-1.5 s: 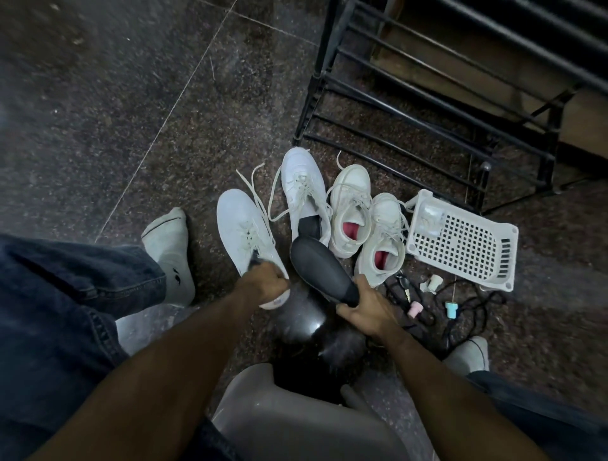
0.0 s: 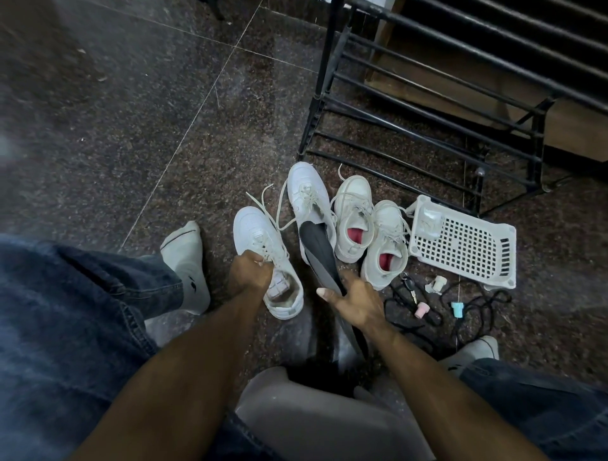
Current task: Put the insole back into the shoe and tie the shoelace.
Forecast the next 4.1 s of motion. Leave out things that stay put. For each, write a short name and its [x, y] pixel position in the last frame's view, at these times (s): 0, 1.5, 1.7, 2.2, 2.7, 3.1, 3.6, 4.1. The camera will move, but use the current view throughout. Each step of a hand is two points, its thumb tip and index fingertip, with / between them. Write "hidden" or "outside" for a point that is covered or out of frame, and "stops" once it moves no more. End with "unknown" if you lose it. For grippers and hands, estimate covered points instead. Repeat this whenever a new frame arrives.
black insole: [330, 280] [302, 274] [304, 273] [303, 278] [288, 285] [310, 305] [294, 293] [289, 292]
left hand: [267, 263]/[266, 259] [269, 279]/[264, 279] [267, 276]/[268, 272] [266, 260]/[262, 260] [269, 261]/[264, 262] [270, 260]/[266, 259] [274, 265]/[272, 266] [277, 266]/[273, 268]
right hand: [316, 286]/[335, 276] [292, 261]/[298, 257] [293, 260]/[301, 257] [323, 299]/[335, 281] [298, 293]/[307, 280] [317, 315]/[318, 314] [293, 284]/[295, 286] [296, 294]/[296, 286]

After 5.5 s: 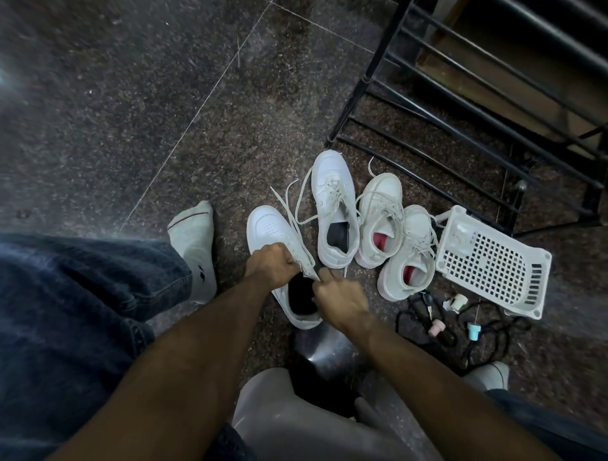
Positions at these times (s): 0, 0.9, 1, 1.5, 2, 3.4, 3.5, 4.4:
white sneaker: [287, 261] [288, 264] [290, 269] [293, 297] [294, 303] [306, 316] [308, 323] [318, 354]
black insole: [302, 296] [298, 321] stops
left hand: [295, 265]/[287, 266] [295, 267]/[288, 263] [296, 276]/[291, 274] [276, 285]/[287, 273] [264, 207]/[264, 184] [319, 266]/[318, 276] [336, 269]/[338, 279] [423, 284]/[419, 309]
right hand: [315, 298]/[318, 290] [315, 325]/[313, 318] [310, 334]/[306, 328] [312, 307]/[305, 285] [326, 312]/[324, 309] [343, 307]/[346, 316] [339, 289]/[345, 299] [381, 278]/[370, 284]

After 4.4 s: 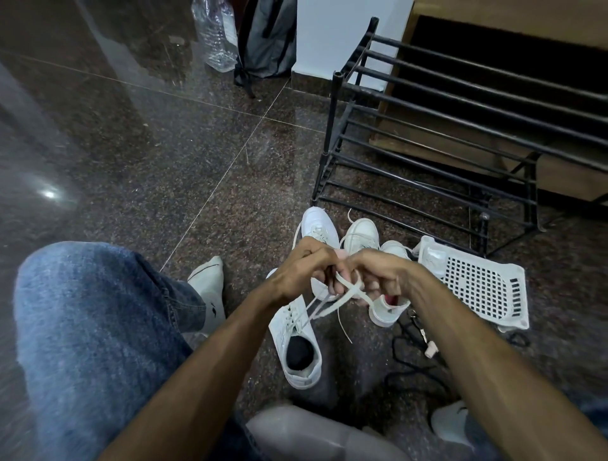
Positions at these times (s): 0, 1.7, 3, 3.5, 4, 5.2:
white sneaker: [294, 331] [291, 323] [290, 322] [291, 323] [292, 318] [290, 318]
left hand: [343, 254]/[352, 279] [228, 299]/[218, 301] [272, 315]/[282, 310] [255, 336]/[249, 339] [278, 293]/[285, 287] [300, 312]/[307, 319]
right hand: [341, 277]/[337, 286] [377, 304]/[379, 306] [313, 323]/[312, 325] [342, 329]/[335, 324] [312, 282]/[308, 293] [316, 320]/[307, 318]

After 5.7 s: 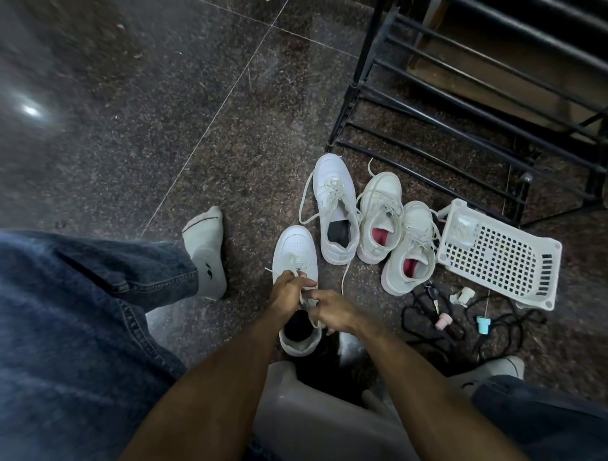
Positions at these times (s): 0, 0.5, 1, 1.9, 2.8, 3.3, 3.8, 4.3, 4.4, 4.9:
white sneaker: [296, 285] [297, 288] [297, 287] [297, 290] [296, 292] [296, 291] [260, 228] [261, 204] stops
white sneaker: [335, 208] [335, 208] [335, 208] [335, 208] [335, 208] [335, 208] [336, 205] [336, 247] [333, 261] [331, 276]
left hand: [315, 286]/[304, 283] [298, 302]/[301, 303] [298, 297]/[299, 294] [297, 296]/[293, 299] [280, 298]/[276, 304] [284, 312]/[278, 307] [249, 244]/[246, 246] [262, 230]/[246, 215] [274, 245]/[265, 219] [314, 289]/[314, 286]
right hand: [310, 314]/[298, 304] [307, 299]/[303, 299] [303, 296]/[297, 297] [305, 301]/[301, 300] [324, 307]/[323, 300] [315, 318]/[312, 311] [344, 257]/[339, 241] [340, 306]/[327, 290] [336, 323]/[324, 313] [352, 297]/[350, 286]

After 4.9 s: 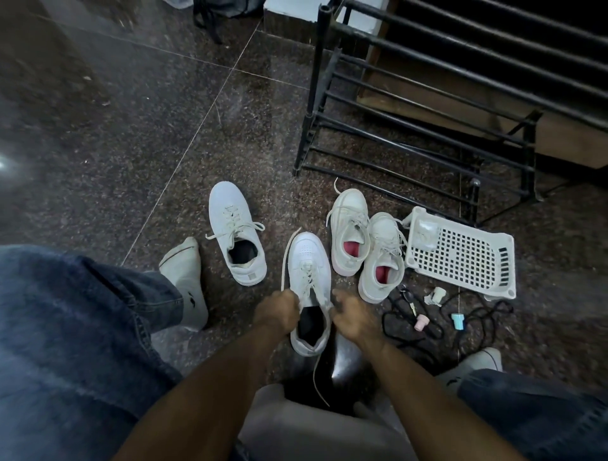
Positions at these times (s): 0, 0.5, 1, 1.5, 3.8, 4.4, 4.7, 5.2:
white sneaker: [310, 292] [311, 297] [315, 307] [322, 320] [312, 300] [312, 297] stops
left hand: [294, 306]/[294, 303] [263, 295]/[251, 293] [312, 256]/[310, 263] [363, 249]/[363, 276] [241, 276]/[240, 275] [292, 296]/[292, 298] [280, 305]/[282, 310] [304, 279]/[300, 266]
right hand: [331, 308]/[328, 298] [361, 308]/[363, 311] [372, 296]/[357, 297] [361, 242]/[357, 255] [401, 296]/[405, 293] [341, 310]/[336, 313] [349, 311]/[349, 314] [342, 261]/[343, 269]

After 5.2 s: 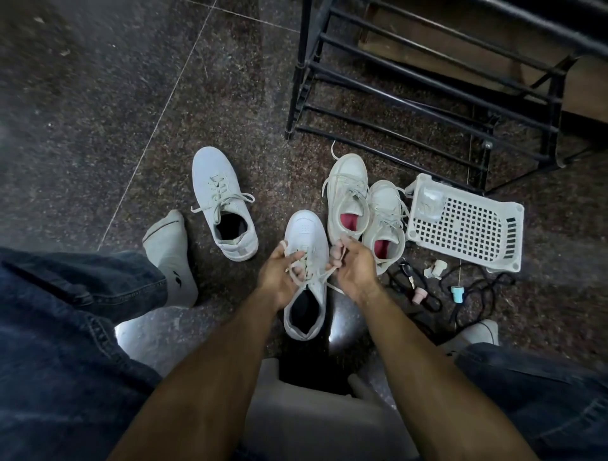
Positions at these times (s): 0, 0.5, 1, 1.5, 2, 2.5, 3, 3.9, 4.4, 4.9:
left hand: [297, 257]/[292, 243] [333, 287]/[327, 286] [309, 272]/[320, 279] [322, 270]/[322, 268] [300, 293]/[302, 290] [304, 287]/[304, 284] [301, 278]/[301, 274] [310, 281]/[299, 278] [313, 282]/[298, 285] [284, 280]/[279, 277]
right hand: [337, 238]/[338, 248] [336, 240]/[327, 237] [334, 284]/[327, 282] [308, 295]/[305, 294] [313, 287]/[311, 286] [311, 284]/[304, 283] [315, 292]/[307, 288] [312, 289]/[306, 292] [310, 288]/[310, 295] [346, 293]/[341, 280]

